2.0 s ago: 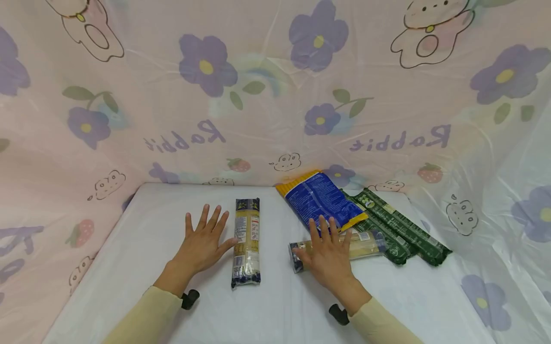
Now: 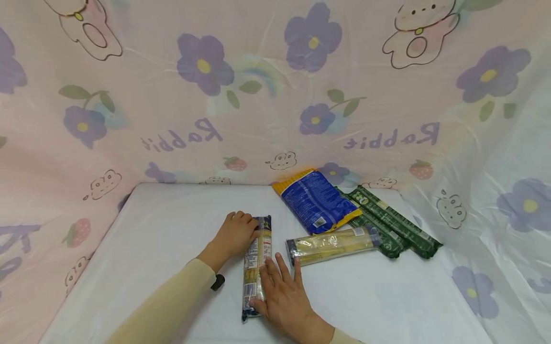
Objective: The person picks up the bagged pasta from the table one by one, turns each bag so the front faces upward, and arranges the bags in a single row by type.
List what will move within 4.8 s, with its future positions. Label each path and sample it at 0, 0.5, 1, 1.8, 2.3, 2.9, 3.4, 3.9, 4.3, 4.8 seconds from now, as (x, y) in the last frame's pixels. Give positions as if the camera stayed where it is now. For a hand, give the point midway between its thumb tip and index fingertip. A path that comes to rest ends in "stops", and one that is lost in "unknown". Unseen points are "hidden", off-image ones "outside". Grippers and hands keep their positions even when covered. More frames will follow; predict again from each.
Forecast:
clear spaghetti pack with dark blue ends and gold lettering: (257, 266) (257, 267) (257, 267) (258, 261) (259, 246) (273, 226) (272, 226) (270, 227) (270, 226) (265, 227)
left hand: (261, 229) (268, 219) (272, 219) (267, 206) (268, 193) (269, 180) (270, 182) (263, 183) (264, 181) (255, 179)
right hand: (258, 285) (258, 285) (258, 286) (268, 280) (273, 292) (282, 269) (277, 270) (280, 268) (279, 264) (276, 263)

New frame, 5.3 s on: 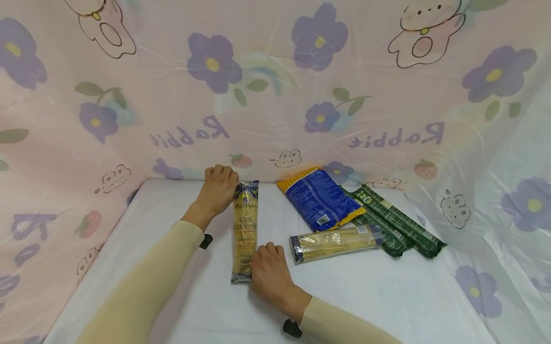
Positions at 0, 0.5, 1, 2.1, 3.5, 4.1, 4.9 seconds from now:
clear spaghetti pack with dark blue ends and gold lettering: (245, 231) (238, 235) (239, 242) (223, 234) hidden (158, 235) (158, 235)
La Sicilia spaghetti pack with navy label: (336, 243) (336, 243) (336, 243) (336, 243) (335, 243) (332, 244) (281, 241)
left hand: (235, 183) (230, 186) (236, 201) (229, 237) unknown
right hand: (260, 269) (253, 270) (270, 254) (325, 245) (325, 241) (317, 242) (310, 253)

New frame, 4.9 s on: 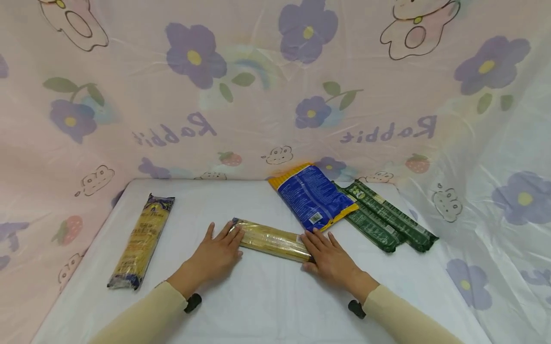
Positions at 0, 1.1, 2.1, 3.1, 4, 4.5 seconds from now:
La Sicilia spaghetti pack with navy label: (273, 241) (261, 245) (262, 244) (288, 208) (275, 214) (272, 213)
left hand: (245, 244) (259, 212) (261, 200) (284, 164) (273, 170) (266, 166)
right hand: (303, 252) (273, 273) (281, 277) (290, 255) (292, 250) (288, 247)

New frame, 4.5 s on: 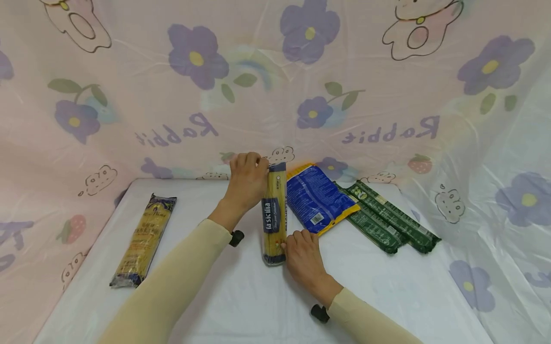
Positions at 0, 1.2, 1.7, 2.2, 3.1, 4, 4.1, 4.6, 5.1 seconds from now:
La Sicilia spaghetti pack with navy label: (274, 214) (232, 240) (223, 239) (224, 240) (206, 240) (186, 241) stops
blue and yellow orecchiette bag: (315, 199) (315, 199) (315, 199) (312, 197) (312, 201) (293, 221) (289, 224) (285, 235) (271, 246)
left hand: (267, 166) (225, 191) (222, 186) (231, 217) (221, 234) (211, 231) (229, 226) (279, 221) (267, 228)
right hand: (289, 247) (249, 264) (238, 261) (305, 218) (309, 208) (290, 230) (282, 236) (290, 248) (294, 270)

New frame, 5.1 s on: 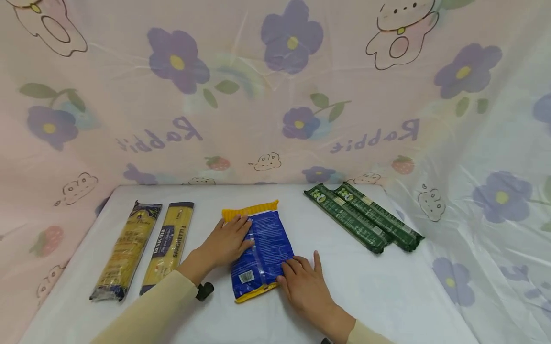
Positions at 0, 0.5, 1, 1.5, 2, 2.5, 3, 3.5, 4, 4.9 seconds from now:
blue and yellow orecchiette bag: (259, 250) (261, 252) (259, 251) (273, 236) (273, 237) (265, 235) (260, 236) (260, 237) (248, 248) (232, 243)
left hand: (255, 232) (279, 205) (274, 195) (260, 186) (267, 192) (259, 190) (252, 191) (250, 192) (228, 201) (211, 205)
right hand: (282, 273) (303, 273) (293, 276) (288, 271) (286, 272) (262, 271) (256, 274) (253, 275) (274, 267) (261, 258)

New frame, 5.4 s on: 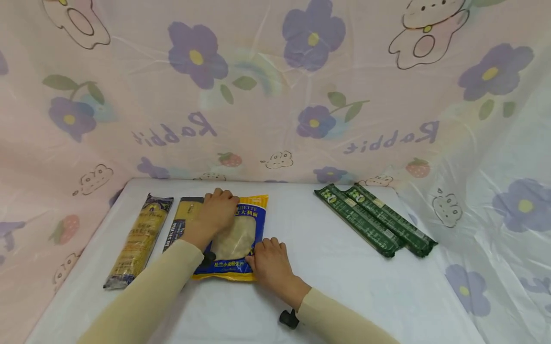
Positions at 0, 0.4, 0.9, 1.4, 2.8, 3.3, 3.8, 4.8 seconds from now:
long dark green pasta pack: (358, 220) (358, 220) (358, 220) (357, 220) (321, 239) (296, 246) stops
left hand: (238, 206) (259, 223) (256, 224) (253, 226) unknown
right hand: (256, 261) (281, 247) (348, 219) (360, 224) (317, 255) (289, 264) (294, 262) (318, 290)

